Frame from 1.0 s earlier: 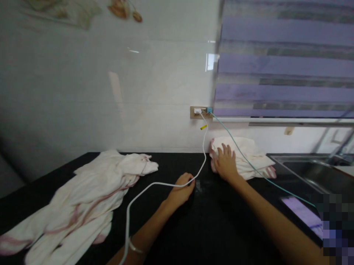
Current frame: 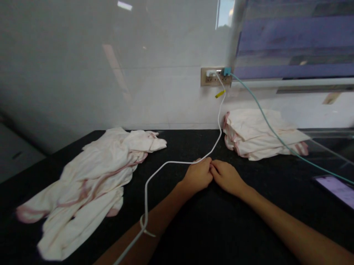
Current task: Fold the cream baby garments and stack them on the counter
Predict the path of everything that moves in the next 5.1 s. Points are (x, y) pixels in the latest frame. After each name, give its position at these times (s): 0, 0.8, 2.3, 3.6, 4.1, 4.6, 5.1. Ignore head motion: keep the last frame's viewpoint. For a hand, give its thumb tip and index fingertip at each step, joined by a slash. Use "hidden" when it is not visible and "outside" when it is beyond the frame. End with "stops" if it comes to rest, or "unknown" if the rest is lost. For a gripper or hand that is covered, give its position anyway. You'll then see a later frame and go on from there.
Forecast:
left hand: (209, 168)/(211, 171) (209, 168)/(211, 170) (208, 170)/(210, 171) (208, 169)/(210, 171) (205, 167)/(208, 168) (201, 168)/(203, 169) (148, 148)/(144, 146)
right hand: (210, 166)/(209, 171) (210, 166)/(210, 172) (211, 168)/(207, 171) (210, 168)/(207, 172) (209, 164)/(210, 171) (206, 160)/(208, 166) (205, 159)/(207, 166)

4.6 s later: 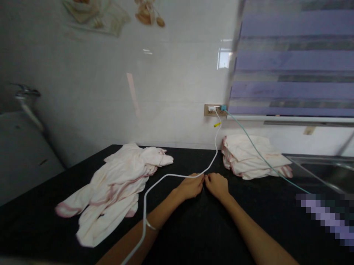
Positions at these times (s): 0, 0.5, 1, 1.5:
cream baby pants with pink cuffs: (119, 180) (119, 181) (126, 183) (158, 179)
left hand: (202, 183)/(204, 185) (159, 163)/(155, 161) (170, 156)/(172, 157) unknown
right hand: (206, 176)/(209, 182) (206, 176)/(207, 182) (206, 176)/(207, 182) (201, 179)/(196, 172)

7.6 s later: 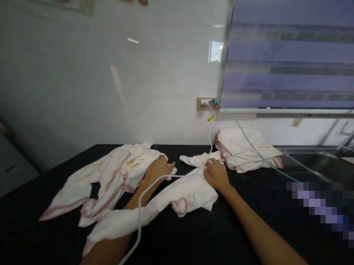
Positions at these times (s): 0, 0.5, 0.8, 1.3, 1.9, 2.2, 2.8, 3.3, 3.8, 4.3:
cream baby pants with pink cuffs: (188, 191) (189, 193) (190, 192) (191, 190) (200, 201) (200, 201) (202, 209) (191, 211) (190, 215) (190, 218)
cream baby top with pink trim: hidden (113, 176) (106, 177) (100, 178) stops
right hand: (206, 169)/(206, 167) (207, 170)/(205, 166) (207, 170)/(205, 167) (207, 169)/(205, 166) (206, 169)/(206, 166) (206, 169)/(206, 166) (214, 160)/(216, 155) (225, 162)/(222, 158) (206, 172)/(206, 167) (207, 168)/(207, 168)

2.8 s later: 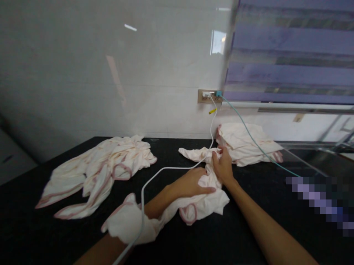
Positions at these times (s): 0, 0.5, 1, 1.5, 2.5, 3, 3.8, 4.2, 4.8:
cream baby pants with pink cuffs: (202, 200) (191, 202) (190, 206) (190, 209) (191, 206) (190, 205) (189, 208) (189, 206) (193, 209)
right hand: (215, 153)/(217, 148) (225, 155)/(222, 152) (206, 165)/(206, 160) (208, 162)/(207, 162) (216, 155)/(216, 149) (221, 157)/(218, 156) (198, 168)/(196, 154) (198, 165)/(199, 171) (207, 157)/(212, 166)

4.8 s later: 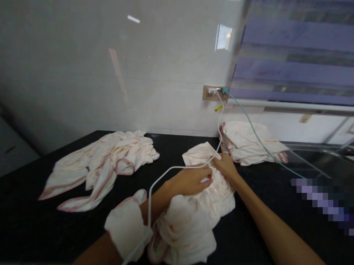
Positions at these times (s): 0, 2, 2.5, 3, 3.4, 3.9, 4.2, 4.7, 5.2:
cream baby pants with pink cuffs: (196, 206) (202, 222) (200, 217) (197, 217) (228, 208) (269, 206) (270, 201) (275, 206) (277, 213)
right hand: (211, 155)/(216, 164) (196, 167)/(192, 164) (195, 170)/(192, 160) (223, 191)/(228, 194) (288, 197)/(288, 209) outside/(340, 217) outside/(349, 217) (290, 186)/(280, 180) (266, 180)/(260, 171)

